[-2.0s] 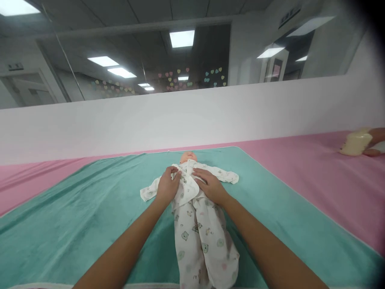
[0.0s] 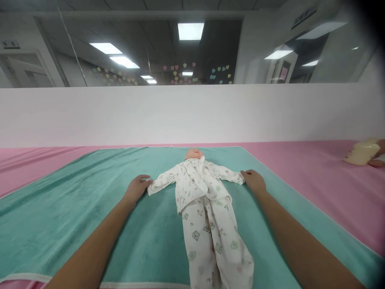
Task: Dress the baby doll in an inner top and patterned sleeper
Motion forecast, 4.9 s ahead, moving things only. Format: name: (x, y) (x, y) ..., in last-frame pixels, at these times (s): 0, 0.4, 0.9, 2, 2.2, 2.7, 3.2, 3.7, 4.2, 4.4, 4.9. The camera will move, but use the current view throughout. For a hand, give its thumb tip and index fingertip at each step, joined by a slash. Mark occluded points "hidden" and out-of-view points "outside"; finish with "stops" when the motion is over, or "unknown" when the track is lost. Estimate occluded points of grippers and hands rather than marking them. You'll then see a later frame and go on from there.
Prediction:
white patterned baby pants: (212, 238) (212, 238) (212, 238) (212, 238) (212, 238) (209, 231) (205, 222) (204, 220) (207, 222) (205, 222) (190, 185)
left hand: (154, 179)/(152, 178) (153, 179)/(151, 173) (142, 179)/(140, 176) (161, 181)/(163, 172) (158, 182)/(164, 172) outside/(219, 275) (203, 269)/(208, 258) (196, 265)/(202, 264) (201, 267)/(201, 278) (185, 211)/(187, 216) (187, 155)/(188, 158)

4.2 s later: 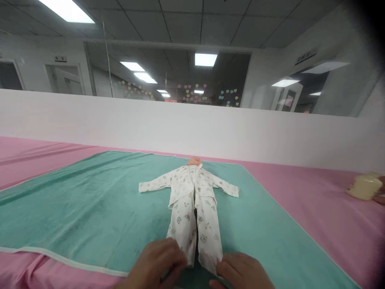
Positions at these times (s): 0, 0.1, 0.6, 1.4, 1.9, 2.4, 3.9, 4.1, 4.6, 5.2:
white patterned baby pants: (196, 226) (194, 224) (183, 185) stops
left hand: (184, 261)/(183, 271) (177, 210)/(178, 215) (187, 165)/(188, 168) (193, 160)/(191, 163) (195, 163)/(194, 165) stops
right hand: (213, 276)/(221, 279) (211, 259)/(223, 268) (198, 162)/(202, 168) (197, 158)/(198, 164) (196, 161)/(198, 167) (195, 162)/(196, 168) (196, 162)/(197, 167) (196, 163)/(197, 166) (194, 165)/(194, 165) (193, 166)/(194, 165)

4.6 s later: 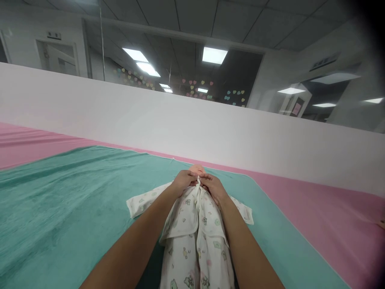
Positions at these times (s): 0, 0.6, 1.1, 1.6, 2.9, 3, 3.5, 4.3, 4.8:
left hand: (200, 177)/(198, 179) (198, 178)/(196, 176) (198, 179)/(197, 175) (195, 181)/(198, 180) (198, 188)/(199, 191) (200, 189)/(201, 193) (200, 194)/(200, 196) (201, 195)/(199, 198) (201, 194)/(200, 194)
right hand: (200, 179)/(200, 177) (199, 180)/(200, 178) (200, 178)/(200, 178) (201, 184)/(201, 183) (206, 190)/(204, 189) (206, 191)/(204, 190) (204, 194)/(203, 192) stops

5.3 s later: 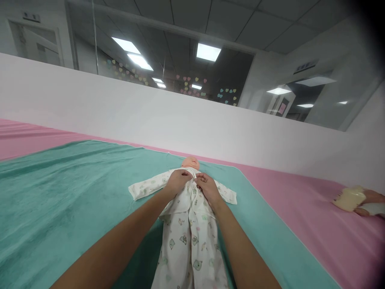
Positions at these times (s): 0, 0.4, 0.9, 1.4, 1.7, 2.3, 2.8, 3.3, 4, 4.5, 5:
left hand: (191, 177)/(193, 179) (192, 177)/(192, 179) (192, 179)/(192, 178) (190, 180)/(191, 177) (184, 182)/(189, 182) (190, 194)/(189, 191) (187, 188)/(188, 190) (192, 188)/(192, 191) (195, 188)/(192, 189) (192, 194)/(191, 191) (190, 192)/(189, 189)
right hand: (196, 179)/(196, 177) (194, 181)/(195, 177) (192, 184)/(190, 177) (195, 180)/(193, 178) (189, 187)/(193, 180) (196, 196)/(197, 198) (199, 190)/(197, 192) (196, 191)/(196, 190) (192, 195)/(195, 190) (190, 199)/(193, 191) (192, 195)/(194, 189)

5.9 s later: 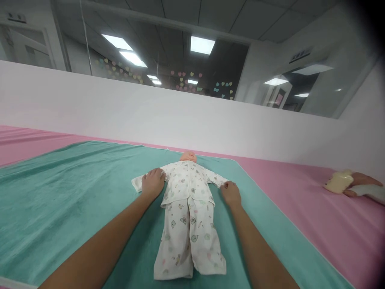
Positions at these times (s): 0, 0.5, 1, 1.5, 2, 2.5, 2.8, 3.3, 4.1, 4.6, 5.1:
white patterned baby pants: (189, 235) (189, 235) (189, 235) (189, 235) (189, 235) (189, 235) (189, 235) (189, 235) (194, 218) (191, 227) (189, 225)
left hand: (164, 174)/(164, 172) (144, 177)/(136, 181) (149, 179)/(140, 186) (150, 178)/(145, 175) (143, 180)/(143, 177) (136, 179)/(139, 173) (157, 185)/(158, 174) (165, 190)/(166, 177) (178, 269)/(188, 235) (167, 265)/(183, 254) (182, 272)/(180, 279)
right hand: (223, 185)/(222, 186) (229, 182)/(232, 184) (228, 180)/(230, 181) (227, 181)/(230, 176) (227, 181)/(231, 177) (228, 182)/(231, 178) (230, 180)/(232, 175) (189, 192)/(187, 177) (189, 264)/(178, 261) (219, 260)/(205, 252) (184, 273)/(186, 277)

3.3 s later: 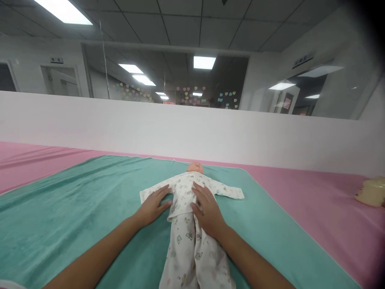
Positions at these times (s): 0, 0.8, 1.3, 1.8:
white patterned baby pants: (194, 251) (200, 233) (198, 243) (195, 240)
left hand: (171, 203)/(172, 189) outside/(194, 252) (173, 285)/(189, 273) outside
right hand: (194, 204)/(192, 189) (196, 285)/(184, 280) (229, 282)/(213, 272) outside

